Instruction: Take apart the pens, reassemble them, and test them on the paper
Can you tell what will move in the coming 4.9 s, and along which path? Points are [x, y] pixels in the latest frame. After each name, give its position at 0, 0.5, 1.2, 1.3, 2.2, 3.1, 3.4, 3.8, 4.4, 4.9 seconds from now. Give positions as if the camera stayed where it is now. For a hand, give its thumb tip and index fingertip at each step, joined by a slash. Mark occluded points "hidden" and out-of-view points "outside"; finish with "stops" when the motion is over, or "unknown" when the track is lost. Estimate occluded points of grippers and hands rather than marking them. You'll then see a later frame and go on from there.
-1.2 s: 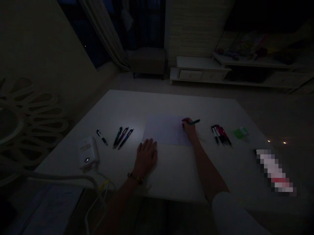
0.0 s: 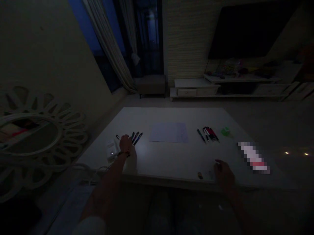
green pen (barrel): [132, 138] [132, 134] [167, 162] [171, 164] [174, 157] [170, 155] stops
left hand: [132, 137]/[131, 138] [136, 133]/[137, 137] [170, 164]/[166, 156] [173, 168]/[174, 161] [174, 159]/[175, 159] [172, 158]/[173, 157] stops
right hand: [216, 163]/[216, 159] [215, 163]/[215, 161] [178, 163]/[177, 172] [179, 163]/[180, 172] [180, 155]/[181, 163] [178, 154]/[179, 159] [178, 154]/[179, 159] [178, 154]/[179, 156] [178, 155]/[179, 155] [183, 153]/[183, 153]

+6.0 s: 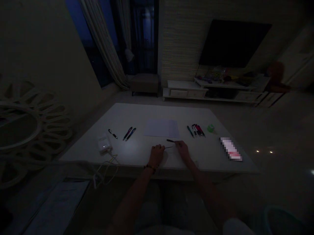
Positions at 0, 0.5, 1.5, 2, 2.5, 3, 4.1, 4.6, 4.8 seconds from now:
thin pen refill: [167, 148] [168, 148] [178, 150] [173, 148] [170, 148] stops
left hand: [162, 151]/[164, 149] [162, 151]/[164, 150] [164, 150]/[165, 149] [166, 152]/[166, 150] [146, 149]/[146, 143] [152, 151]/[152, 145] [159, 149]/[161, 149] stops
right hand: [176, 142]/[175, 142] [179, 146]/[179, 146] [182, 151]/[182, 151] [180, 151]/[179, 148] [204, 159]/[205, 151] [197, 155]/[200, 150] [173, 149]/[170, 148] stops

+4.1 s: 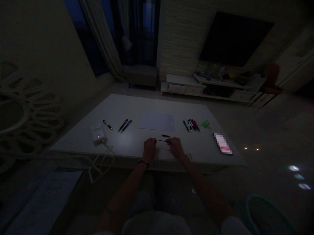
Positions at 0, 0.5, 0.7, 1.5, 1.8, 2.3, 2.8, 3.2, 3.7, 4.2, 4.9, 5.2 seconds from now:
dark pen grip section: [166, 136] [166, 136] [166, 136] [166, 136] [166, 136] [166, 136] [166, 136] [166, 136] [166, 136] [169, 138] [169, 139] [164, 142]
left hand: [155, 142]/[156, 142] [155, 144]/[157, 143] [156, 145]/[157, 143] [159, 147]/[161, 146] [160, 148]/[162, 146] [158, 145]/[158, 144] [158, 145]/[159, 144] [158, 145]/[159, 144] [158, 145]/[159, 145] [157, 145]/[158, 144] [157, 145]/[158, 144] [160, 145]/[160, 145]
right hand: [169, 143]/[166, 142] [169, 141]/[166, 141] [169, 142]/[166, 141] [164, 143]/[162, 141] [161, 144]/[161, 142] [169, 141]/[168, 139] [167, 142]/[164, 141] [166, 141]/[164, 141] [164, 144]/[163, 137] [169, 139]/[168, 138] [170, 140]/[169, 139] [165, 143]/[164, 141]

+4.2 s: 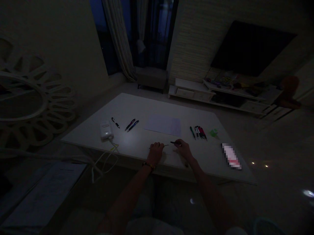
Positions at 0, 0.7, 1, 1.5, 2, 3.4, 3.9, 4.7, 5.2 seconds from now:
green pen (barrel): [158, 146] [159, 146] [160, 146] [162, 148] [162, 149] [162, 148] [163, 149] [164, 145] [196, 141]
left hand: [162, 148]/[163, 147] [162, 148]/[164, 147] [165, 149]/[165, 149] [165, 152]/[167, 149] [165, 152]/[167, 148] [165, 153]/[167, 150] [165, 153]/[168, 150] [166, 145]/[167, 145] [169, 141]/[170, 142]
right hand: [175, 144]/[174, 143] [176, 145]/[175, 144] [170, 148]/[170, 145] [169, 148]/[171, 152] [173, 146]/[173, 154] [172, 148]/[173, 155] [171, 150]/[170, 153] [174, 152]/[173, 149] [195, 139]/[192, 139]

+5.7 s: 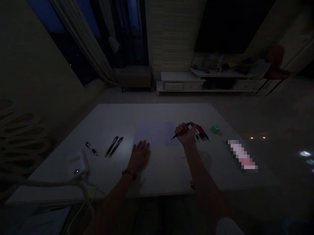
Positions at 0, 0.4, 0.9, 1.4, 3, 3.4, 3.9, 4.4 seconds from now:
green pen (barrel): [181, 131] [176, 121] [173, 121] [173, 127] [194, 131] [195, 136] stops
black and white pen: [92, 149] [92, 149] [92, 149] [92, 149] [92, 149] [92, 149] [90, 149] [118, 137]
left hand: [149, 152]/[150, 144] [148, 152]/[150, 144] [149, 152]/[150, 143] [149, 152]/[150, 143] [148, 151]/[149, 143] [138, 150]/[139, 146] [100, 149]/[100, 149] [122, 153]/[126, 151]
right hand: [191, 121]/[187, 130] [184, 112]/[180, 119] [167, 120]/[168, 124] [166, 129]/[165, 131] [194, 134]/[195, 128] [205, 153]/[204, 148] [213, 170]/[211, 164] [204, 167]/[202, 163]

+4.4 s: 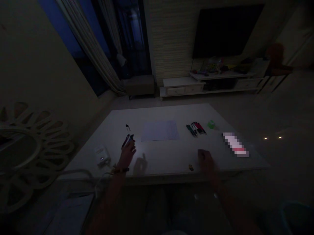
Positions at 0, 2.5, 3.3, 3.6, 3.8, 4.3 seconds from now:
black and white pen: [130, 133] [164, 154] [164, 151] stops
left hand: [134, 142]/[137, 142] [165, 157]/[164, 157] [162, 153]/[163, 153] stops

